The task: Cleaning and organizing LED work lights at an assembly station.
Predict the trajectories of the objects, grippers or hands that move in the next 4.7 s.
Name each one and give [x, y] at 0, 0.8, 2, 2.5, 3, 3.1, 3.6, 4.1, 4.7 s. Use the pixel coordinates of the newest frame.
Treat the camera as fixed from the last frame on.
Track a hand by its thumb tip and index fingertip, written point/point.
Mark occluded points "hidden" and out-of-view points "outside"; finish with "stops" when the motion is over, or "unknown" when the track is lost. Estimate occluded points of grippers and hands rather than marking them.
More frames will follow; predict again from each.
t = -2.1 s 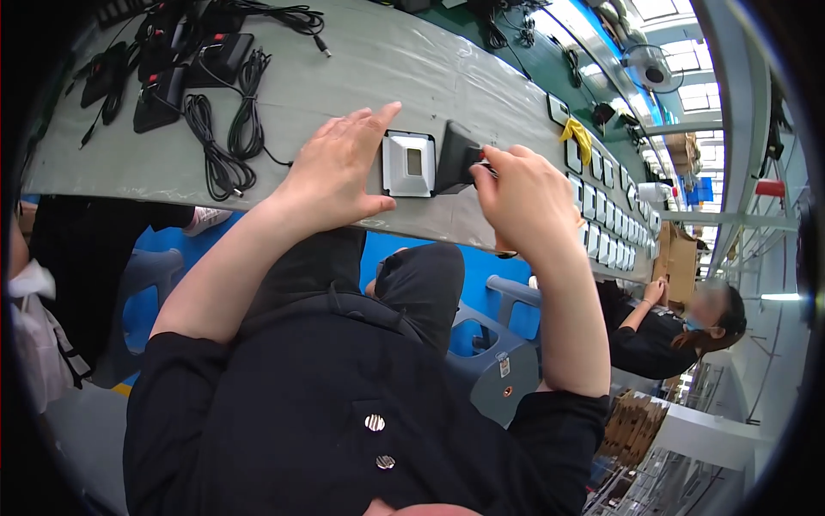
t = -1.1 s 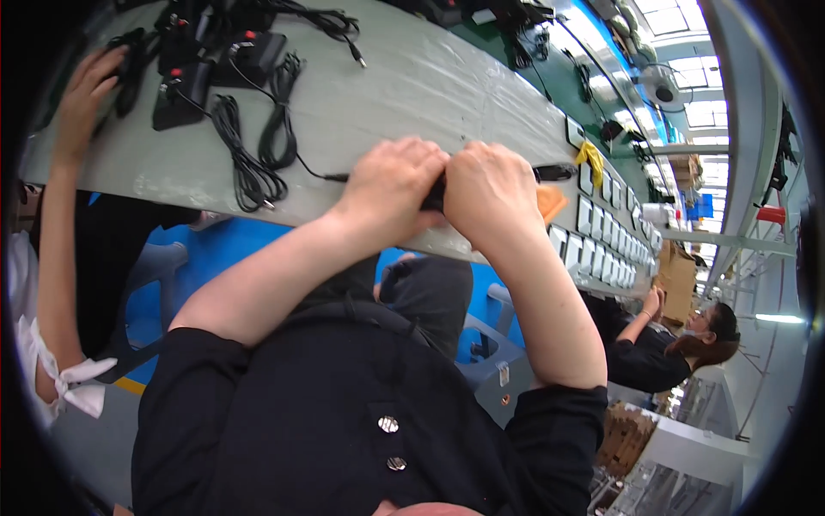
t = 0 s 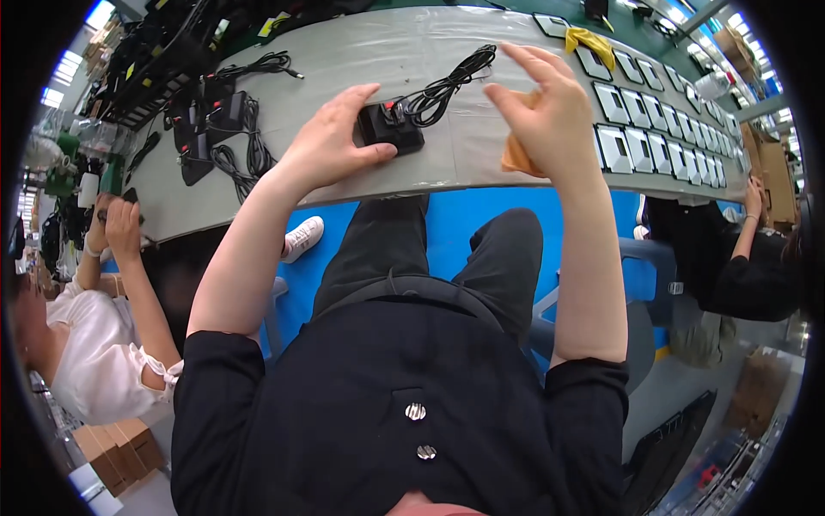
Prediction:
black LED work light with cable: [391, 128] [388, 121] [395, 133] [362, 111] [283, 113] [265, 114] [188, 158] stops
orange cleaning cloth: [521, 144] [465, 163] [453, 163] [445, 168] [383, 139] [362, 133] [268, 160] [434, 184] [439, 181]
black LED work light with cable: [196, 160] [196, 160] [196, 160] [196, 160] [196, 160] [184, 174] [145, 213] hidden hidden
black LED work light with cable: [227, 114] [227, 114] [227, 114] [227, 114] [230, 106] [232, 113] [174, 162] [148, 151] [148, 151]
left hand: [390, 148]/[375, 95] [384, 161]/[376, 102] [392, 187]/[387, 138] [387, 157]/[364, 122] [247, 101]/[231, 86] [243, 114]/[229, 101] [189, 157]/[174, 139] [144, 61]/[126, 58] unknown
right hand: [482, 91]/[496, 47] [412, 147]/[395, 98] [432, 180]/[421, 124] [401, 152]/[397, 104] [332, 124]/[307, 72] [314, 123]/[289, 74] [227, 161]/[208, 118] [427, 126]/[428, 97] [433, 146]/[429, 126]

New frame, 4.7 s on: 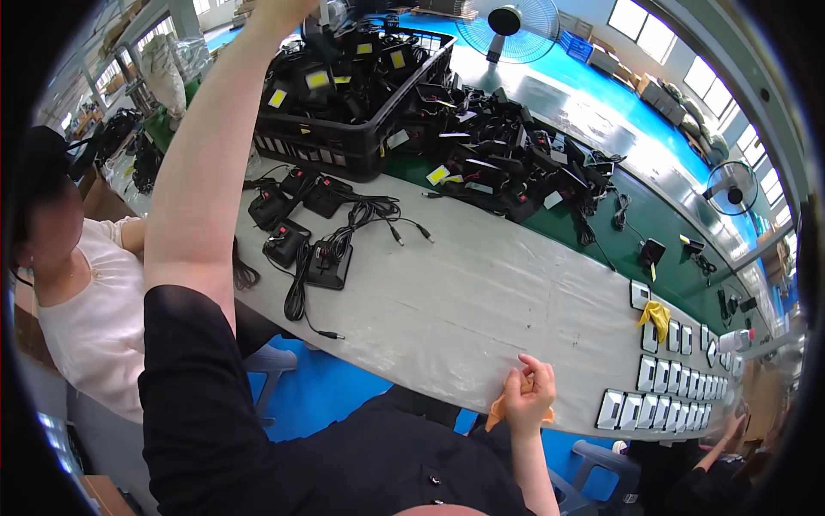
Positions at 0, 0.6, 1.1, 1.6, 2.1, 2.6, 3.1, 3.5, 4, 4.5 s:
black LED work light with cable: [322, 32] [532, 329] [545, 373] [558, 368] [590, 324] [519, 318] stops
black LED work light with cable: hidden [506, 383] [506, 383] [506, 383] [506, 383] [520, 384] [539, 363] [544, 367] [544, 378] [540, 371]
orange cleaning cloth: [511, 402] [578, 408] [551, 394] [554, 374] [592, 396] [577, 413] [579, 408] [578, 381] [552, 407] [550, 426]
left hand: outside [520, 346]/[546, 283] [542, 383]/[555, 341] [545, 384]/[562, 338] [586, 344]/[595, 257] [501, 404]/[544, 376] [531, 342]/[533, 321] [511, 338]/[557, 348] [529, 356]/[557, 351] [511, 334]/[559, 347]
right hand: [519, 374]/[524, 360] [601, 394]/[612, 379] [550, 381]/[556, 373] [551, 389]/[558, 380] [586, 375]/[597, 338] [585, 405]/[596, 386] [593, 410]/[607, 390] [573, 391]/[583, 380] [551, 424]/[549, 413] [561, 434]/[558, 427]

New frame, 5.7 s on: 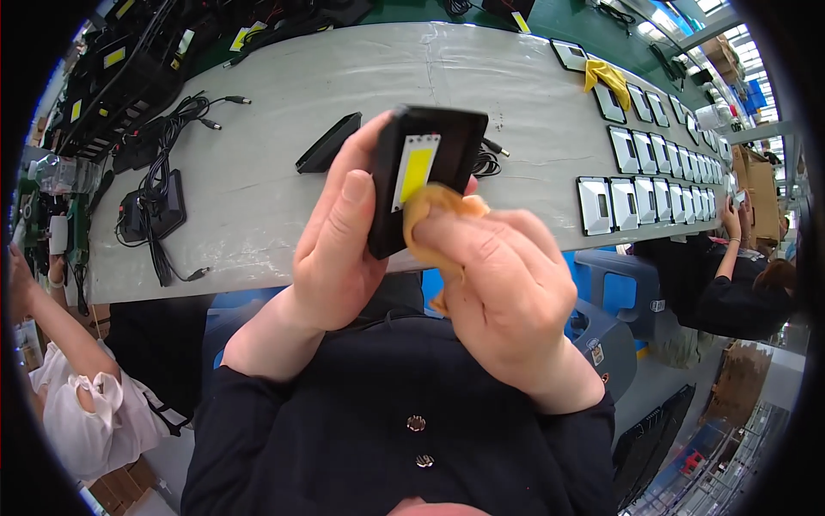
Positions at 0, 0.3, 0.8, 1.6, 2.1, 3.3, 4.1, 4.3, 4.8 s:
black LED work light with cable: [423, 174] [423, 179] [439, 101] [668, 248] [679, 292] [539, 200] [547, 205] [547, 206] [560, 214]
orange cleaning cloth: [438, 226] [432, 227] [544, 213] [679, 326] [640, 358] [560, 246] [595, 272] [559, 305] [540, 324]
silver reflector cover with black rim: [594, 205] [594, 205] [594, 205] [594, 205] [594, 205] [518, 201] hidden hidden hidden
left hand: [323, 165]/[427, 118] [357, 164]/[428, 125] [353, 23]/[489, 78] [376, 140]/[392, 115] [567, 241]/[583, 160] [521, 230]/[524, 133] [528, 226]/[535, 174] [525, 223]/[541, 172] [536, 219]/[542, 188]
right hand: [462, 250]/[428, 225] [451, 258]/[439, 224] [548, 155]/[532, 84] [722, 255]/[706, 235] [693, 302]/[675, 278] [561, 182]/[570, 204] [610, 214]/[599, 221] [553, 260]/[560, 239] [524, 296]/[502, 266]

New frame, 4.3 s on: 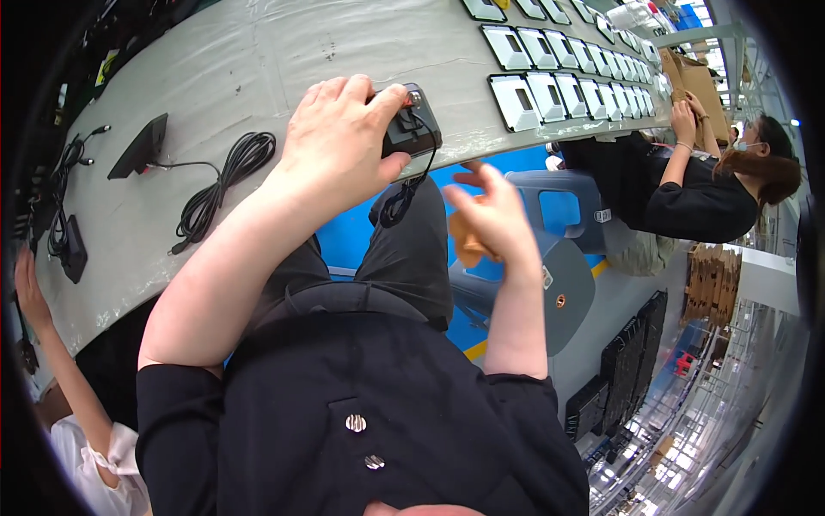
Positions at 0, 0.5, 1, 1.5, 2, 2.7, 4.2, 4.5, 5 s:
black LED work light with cable: [140, 147] [140, 147] [140, 147] [149, 158] [236, 214] [485, 276] [440, 295] [539, 336] [594, 276]
black LED work light with cable: [409, 123] [442, 129] [362, 73] [213, 72] [86, 185] [75, 200] stops
orange cleaning cloth: [469, 235] [442, 262] [536, 91] [281, 148] [361, 270] [439, 343] [468, 321] [521, 306] [603, 284]
left hand: [391, 150]/[394, 88] [408, 143]/[408, 107] [316, 96]/[331, 48] [192, 109]/[202, 55] [87, 214]/[78, 167] [461, 324]/[417, 127] [413, 302]/[376, 145] [455, 334]/[481, 159] [486, 298]/[586, 171]
right hand: [446, 186]/[456, 161] [411, 233]/[385, 206] [454, 65]/[465, 26] [189, 179]/[200, 157] [340, 174]/[324, 169] [473, 226]/[412, 197] [484, 325]/[484, 323] [529, 291]/[516, 212] [592, 275]/[619, 252]

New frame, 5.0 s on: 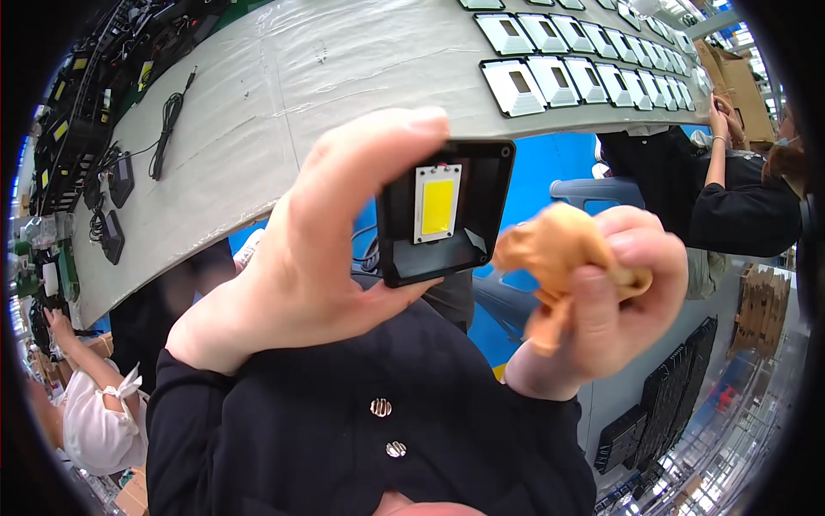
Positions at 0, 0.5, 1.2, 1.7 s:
black LED work light with cable: [441, 209] [463, 205] [573, 199] [413, 114]
orange cleaning cloth: [561, 262] [525, 279] [580, 261] [438, 153]
silver reflector cover with black rim: [513, 88] [513, 88] [509, 88] [302, 142]
left hand: [431, 277]/[413, 88] [458, 275]/[452, 107] [501, 119]/[484, 36] [310, 176]/[277, 102]
right hand: [546, 250]/[581, 218] [520, 254]/[525, 189] [589, 212]/[595, 198] [398, 95]/[430, 97]

